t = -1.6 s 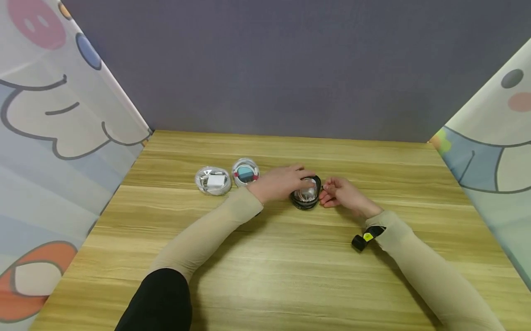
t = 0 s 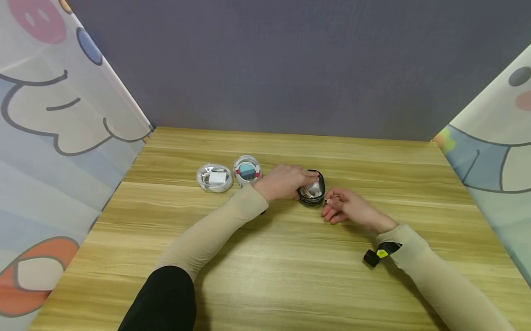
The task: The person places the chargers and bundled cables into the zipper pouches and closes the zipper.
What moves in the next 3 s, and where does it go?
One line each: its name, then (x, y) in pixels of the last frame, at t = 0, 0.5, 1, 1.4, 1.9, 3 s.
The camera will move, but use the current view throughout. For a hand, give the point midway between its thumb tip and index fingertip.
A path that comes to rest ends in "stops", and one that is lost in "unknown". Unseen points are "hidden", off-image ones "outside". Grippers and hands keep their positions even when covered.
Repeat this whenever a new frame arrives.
clear zipper pouch with black trim and coiled black cable: (310, 188) (313, 187) (315, 188) (315, 187) (316, 186) (317, 175)
left hand: (310, 192) (305, 189) (314, 196) (315, 194) (315, 192) (317, 181)
right hand: (329, 204) (334, 189) (334, 188) (333, 198) (327, 201) (333, 197)

